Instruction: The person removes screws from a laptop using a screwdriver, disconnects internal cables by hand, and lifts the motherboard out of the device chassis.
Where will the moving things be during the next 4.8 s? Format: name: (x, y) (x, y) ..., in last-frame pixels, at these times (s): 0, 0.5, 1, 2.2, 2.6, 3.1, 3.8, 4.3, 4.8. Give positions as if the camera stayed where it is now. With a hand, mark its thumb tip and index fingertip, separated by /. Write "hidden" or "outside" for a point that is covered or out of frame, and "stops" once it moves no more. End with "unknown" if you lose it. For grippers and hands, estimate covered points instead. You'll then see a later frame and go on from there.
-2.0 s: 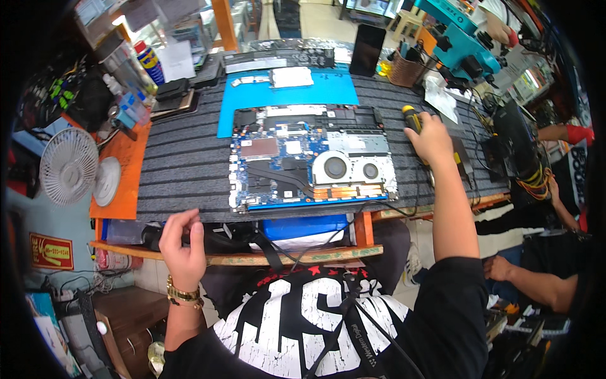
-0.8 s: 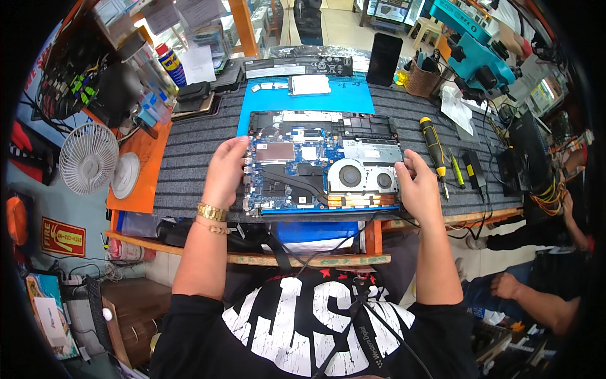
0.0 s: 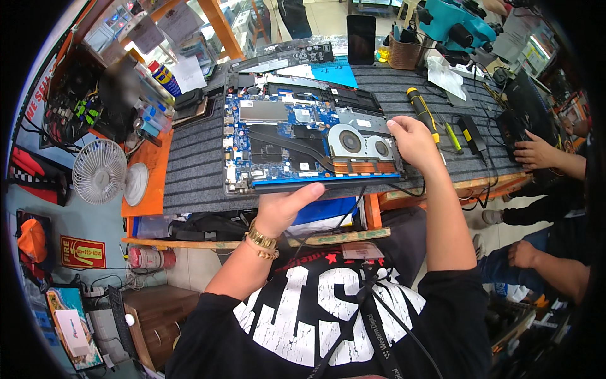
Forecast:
opened laptop with exposed motherboard: (311, 135) (294, 121) (260, 120) (336, 197) (380, 217) (393, 226) (385, 222) stops
metal tweezers: hidden hidden hidden (483, 147) (482, 247) (482, 268) (480, 262) stops
left hand: (312, 189)/(309, 158) (270, 167)/(283, 153) (213, 168)/(229, 157) (276, 243)/(286, 198) (309, 248)/(331, 208) (324, 256)/(349, 219) (313, 258)/(336, 215) (313, 260)/(335, 216) (304, 257)/(329, 216)
right hand: (389, 121)/(392, 124) (402, 122)/(390, 118) (456, 151)/(461, 135) (489, 172)/(489, 168) (483, 264)/(486, 258) (482, 287)/(486, 280) (481, 280)/(485, 273) stops

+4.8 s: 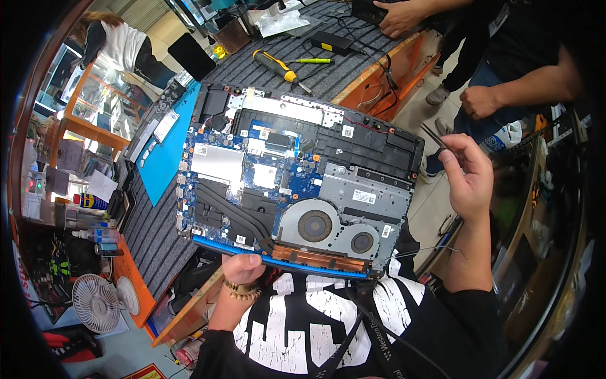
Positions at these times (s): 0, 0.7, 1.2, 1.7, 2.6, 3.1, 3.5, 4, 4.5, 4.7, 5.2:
opened laptop with exposed motherboard: (301, 180) (301, 177) (335, 186) (355, 187) (351, 196) (355, 194) (356, 193) (353, 195) (346, 191) stops
metal tweezers: (435, 137) (407, 138) (400, 143) (422, 153) (472, 142) (471, 154) (469, 170) (462, 162) (463, 160) (462, 156) (446, 149)
left hand: (252, 258)/(250, 210) (257, 251)/(258, 204) (291, 239)/(305, 197) (307, 233)/(325, 200) (336, 222)/(356, 208) (335, 218)/(359, 206) (335, 219)/(357, 202) (339, 220)/(362, 207) (332, 211)/(361, 209) (333, 213)/(359, 208) (334, 217)/(356, 201)
right hand: (444, 151)/(442, 142) (427, 156)/(425, 146) (415, 153)/(415, 145) (443, 158)/(443, 153) (479, 162)/(474, 159) (480, 172)/(476, 169) (475, 182)/(472, 177) (473, 178)/(468, 174) (472, 175)/(469, 170) (472, 173)/(468, 168) (462, 163)/(459, 160)

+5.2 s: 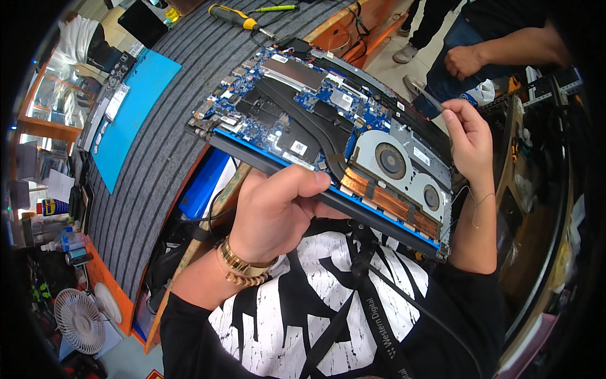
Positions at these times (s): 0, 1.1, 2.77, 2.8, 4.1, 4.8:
opened laptop with exposed motherboard: (329, 140) (333, 140) (240, 131) (231, 132) (147, 130) (156, 123)
metal tweezers: (429, 98) (406, 48) (388, 15) (381, 17) (247, 12) hidden
left hand: (314, 173)/(338, 152) (291, 198)/(306, 151) (195, 209)/(198, 162) (186, 209)/(189, 164) (141, 159)/(143, 147) (145, 177)/(171, 162)
right hand: (448, 112)/(444, 109) (420, 71)/(420, 70) (412, 45)/(406, 45) (407, 45)/(400, 45) (269, 9)/(266, 5) (264, 9)/(264, 5)

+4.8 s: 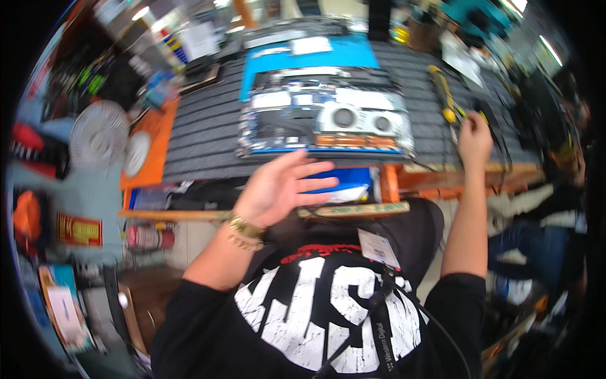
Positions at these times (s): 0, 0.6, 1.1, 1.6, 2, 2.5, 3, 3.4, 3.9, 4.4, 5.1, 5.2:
opened laptop with exposed motherboard: (325, 114) (325, 114) (325, 114) (325, 114) (325, 114) (325, 114) (325, 114) (325, 114) (331, 132) (324, 141) (329, 148) (333, 151)
yellow and black screwdriver: (443, 97) (443, 97) (443, 97) (448, 92) (448, 92) (492, 58) (452, 93) (453, 97) stops
left hand: (296, 149)/(319, 157) (268, 141)/(288, 154) (238, 89)/(245, 97) (253, 92)/(252, 87) (252, 94)/(253, 94) (255, 97)/(257, 103) (257, 96)/(256, 102) (322, 175)/(340, 179) (308, 166)/(332, 165) (287, 164)/(308, 150) (296, 193)/(310, 164) (299, 197)/(310, 165)
right hand: (464, 119)/(466, 114) (452, 110)/(452, 107) (462, 115)/(466, 113) (450, 106)/(461, 101) (450, 106)/(462, 106) (501, 46)/(493, 56) (448, 104)/(464, 102) (410, 65)/(411, 65) (391, 84)/(401, 96) (475, 115)/(474, 111) (457, 97)/(458, 97) (458, 98)/(459, 99)

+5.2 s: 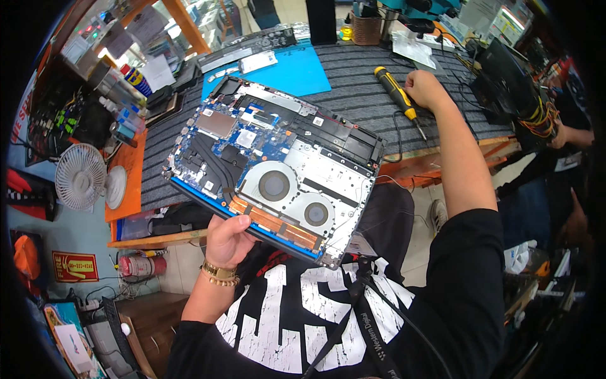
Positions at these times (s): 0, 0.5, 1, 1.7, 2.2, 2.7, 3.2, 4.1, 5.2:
opened laptop with exposed motherboard: (275, 168) (284, 170) (296, 171) (329, 168) (389, 197) (395, 235) (393, 243) (396, 243) (317, 94)
metal tweezers: hidden hidden hidden (469, 135) (452, 241) (461, 283) (455, 280) (457, 285) (444, 319)
left hand: (242, 218)/(253, 185) (249, 222)/(259, 189) (262, 228)/(273, 193) (286, 219)/(300, 183) (357, 227)/(373, 207) (365, 253)/(381, 238) (362, 264)/(377, 245) (363, 262)/(376, 243) (214, 108)/(255, 97)
right hand: (408, 88)/(410, 89) (414, 91)/(414, 89) (414, 102)/(417, 99) (475, 158)/(475, 148) (453, 263)/(454, 253) (453, 299)/(457, 290) (444, 295)/(446, 287) (453, 300)/(456, 294) (439, 328)/(443, 325)

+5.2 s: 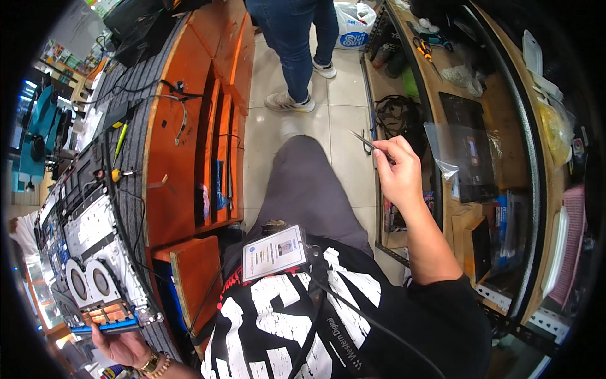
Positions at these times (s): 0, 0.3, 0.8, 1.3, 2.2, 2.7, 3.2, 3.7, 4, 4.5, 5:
opened laptop with exposed motherboard: (90, 246) (84, 236) (94, 266) (141, 322) (146, 315) stops
yellow and black screwdriver: (116, 175) (116, 175) (116, 175) (116, 175) (116, 175) (116, 175) (116, 175) (116, 175) (112, 165) (112, 168) (51, 205)
metal tweezers: (365, 142) (365, 152) (342, 135) (236, 122) hidden hidden hidden hidden hidden hidden hidden
left hand: (93, 333)/(85, 307) (88, 329)/(81, 304) (107, 350)/(96, 328) (171, 368)/(153, 347) (158, 325)/(151, 312) (174, 334)/(175, 312) (172, 333)/(182, 312) (185, 340)/(183, 326) (158, 327)/(140, 322) (170, 300)/(136, 295) (169, 303)/(136, 300)
right hand: (378, 151)/(376, 144) (375, 158)/(373, 152) (355, 142)/(351, 135) (241, 126)/(239, 125) (117, 162)/(109, 148) (161, 235)/(150, 231) (176, 219)/(168, 220) (114, 165)/(110, 147) (118, 171)/(119, 145) (117, 173)/(116, 146) (44, 180)/(51, 171)

